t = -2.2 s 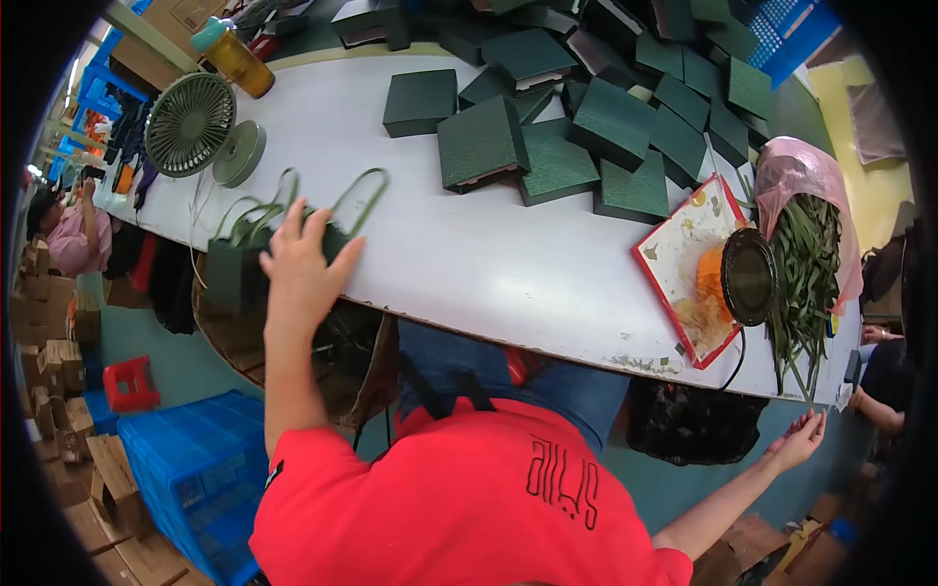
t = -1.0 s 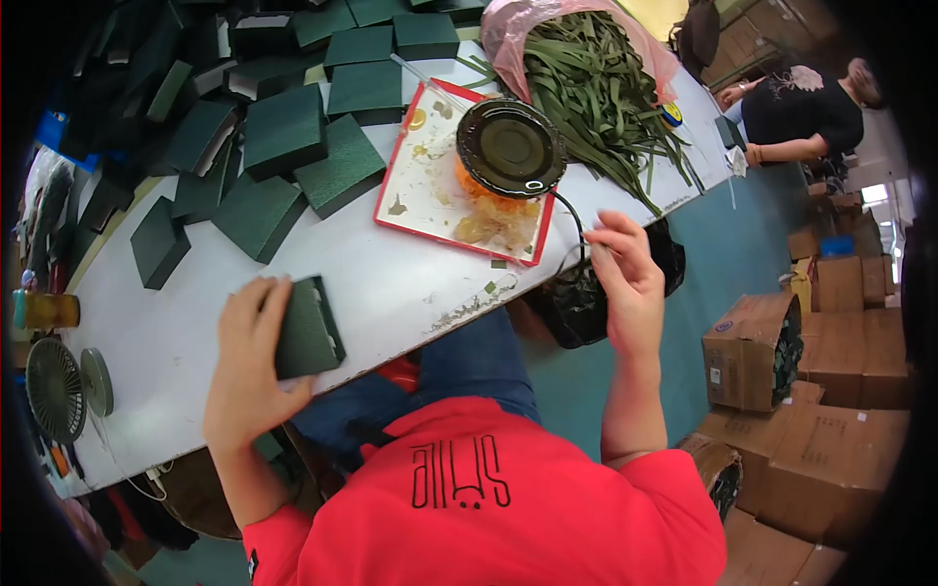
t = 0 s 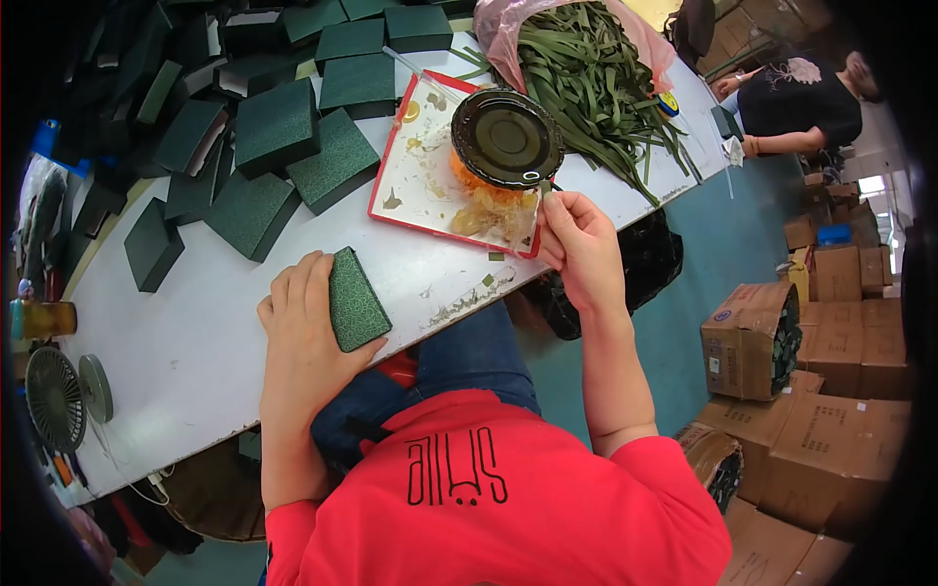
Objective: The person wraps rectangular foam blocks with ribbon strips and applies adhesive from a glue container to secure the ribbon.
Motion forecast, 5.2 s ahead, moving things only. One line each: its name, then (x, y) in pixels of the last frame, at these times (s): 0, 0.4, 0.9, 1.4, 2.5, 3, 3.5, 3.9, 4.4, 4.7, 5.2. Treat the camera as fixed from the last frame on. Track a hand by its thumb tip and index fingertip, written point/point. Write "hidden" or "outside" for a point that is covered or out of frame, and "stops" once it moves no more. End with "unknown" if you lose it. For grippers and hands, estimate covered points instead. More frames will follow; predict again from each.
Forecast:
dark green textured box: (349, 300) (350, 299) (350, 301) (377, 314) (355, 307) (345, 326) (311, 333) (372, 332) (398, 334) (399, 335) (393, 339)
olive green ribbon strip: (544, 212) (539, 203) (551, 203) (420, 336) (421, 324) (454, 315) (446, 310) (477, 283) (476, 286) (472, 289) (451, 352)
left hand: (369, 341)/(329, 257) (368, 339)/(330, 258) (365, 338)/(330, 256) (388, 368)/(362, 262) (371, 355)/(342, 255) (368, 371)/(336, 270) (343, 378)/(301, 282) (385, 375)/(369, 279) (401, 378)/(403, 285) (399, 377)/(401, 282) (395, 384)/(386, 275)
right hand: (549, 198)/(542, 207) (541, 183)/(541, 199) (555, 197)/(559, 214) (427, 339)/(435, 345) (453, 325)/(447, 328) (514, 278)/(482, 269) (558, 247)/(539, 239) (554, 208)/(534, 211) (534, 189)/(521, 206) (532, 187)/(523, 204) (473, 303)/(477, 314)

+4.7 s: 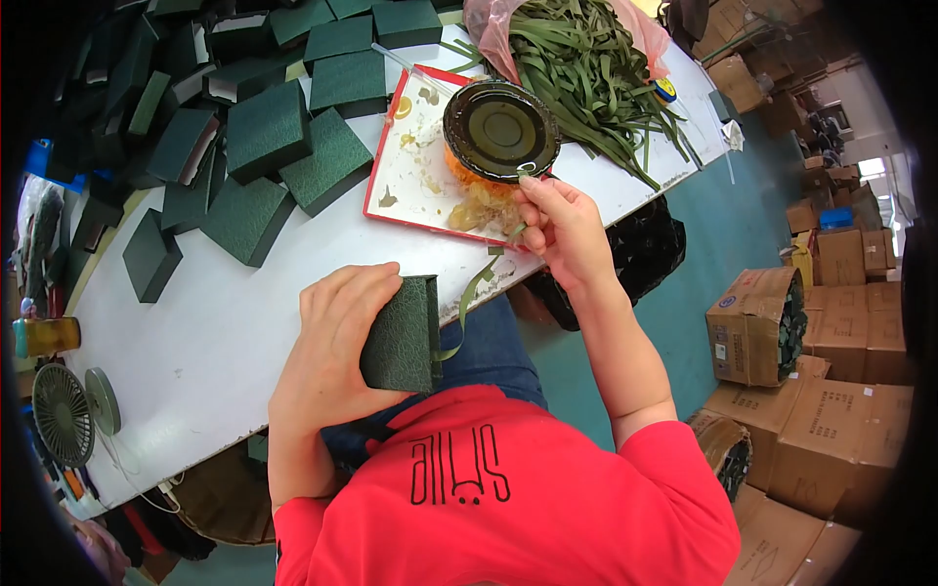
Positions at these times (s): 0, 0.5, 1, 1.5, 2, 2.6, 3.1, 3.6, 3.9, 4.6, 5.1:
dark green textured box: (400, 334) (387, 340) (388, 352) (400, 356) (336, 312) (275, 322) (274, 310) (270, 322) (318, 304) (316, 301) (323, 304)
olive green ribbon strip: (472, 286) (452, 351) (454, 366) (449, 361) (434, 282) (280, 248) (298, 271) (321, 298) (338, 317) (311, 307) (310, 319)
olive green ribbon strip: hidden hidden hidden hidden hidden (681, 142) (676, 138) (594, 221) (551, 215) (535, 195) (518, 268)
left hand: (401, 377)/(397, 282) (397, 385)/(382, 276) (399, 398)/(389, 282) (399, 392)/(408, 293) (356, 356)/(324, 262) (236, 322)/(231, 316) (294, 351)/(268, 344) (303, 360)/(276, 309) (347, 341)/(337, 278) (337, 338)/(303, 287) (350, 346)/(307, 289)
right hand: (528, 179)/(520, 197) (471, 301)/(476, 312) (428, 321)/(447, 335) (433, 322)/(453, 337) (545, 232)/(534, 227) (673, 168)/(675, 172) (665, 156)/(670, 161) (616, 231)/(596, 212) (558, 210)/(549, 209) (539, 174)/(542, 193) (521, 228)/(529, 239)

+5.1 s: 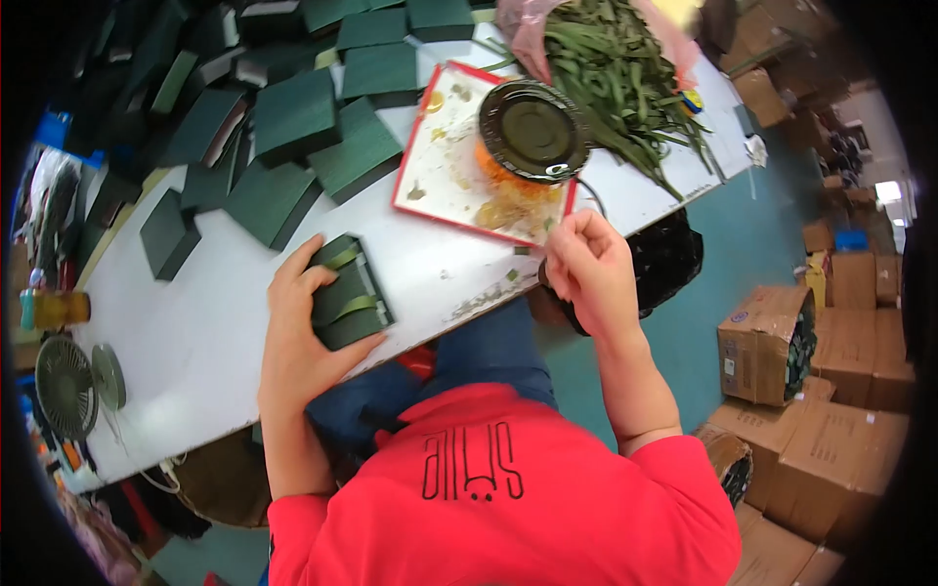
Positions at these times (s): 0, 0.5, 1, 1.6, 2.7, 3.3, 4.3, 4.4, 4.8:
dark green textured box: (346, 293) (383, 317) (399, 330) (388, 313) (389, 320) (392, 319) (401, 347) (403, 349) (396, 337)
olive green ribbon strip: (331, 308) (342, 334) (364, 348) (346, 337) (349, 343) (351, 341) (357, 361) (361, 366) (352, 348)
olive green ribbon strip: (545, 270) (431, 346) (448, 353) (458, 330) (499, 276) (524, 278) (500, 380) (481, 368) (484, 338)
left hand: (370, 337)/(331, 277) (405, 372)/(375, 292) (413, 375)/(396, 309) (410, 365)/(372, 296) (410, 376)/(378, 309) (414, 374)/(383, 305) (411, 397)/(397, 329) (412, 395)/(404, 332) (407, 383)/(391, 311)
right hand: (551, 230)/(558, 241) (424, 346)/(445, 356) (430, 352)/(457, 365) (453, 339)/(425, 347) (570, 192)/(558, 203) (564, 188)/(563, 206) (445, 314)/(461, 331) (445, 316)/(464, 332) (475, 273)/(454, 278)

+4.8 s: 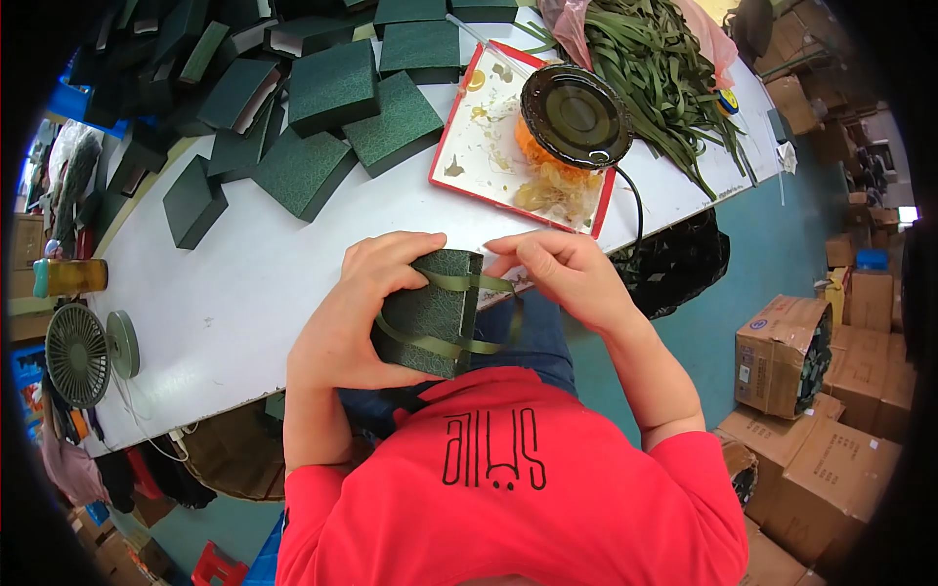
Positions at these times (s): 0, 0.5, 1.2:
dark green textured box: (429, 312) (439, 314) (339, 306)
olive green ribbon strip: (383, 321) (397, 328) (312, 328)
olive green ribbon strip: (517, 319) (503, 330) (460, 289)
left hand: (436, 360)/(427, 284) (439, 362)/(439, 287) (364, 354)/(319, 254)
right hand: (513, 253)/(490, 257) (484, 277)/(478, 285) (589, 234)/(574, 237)

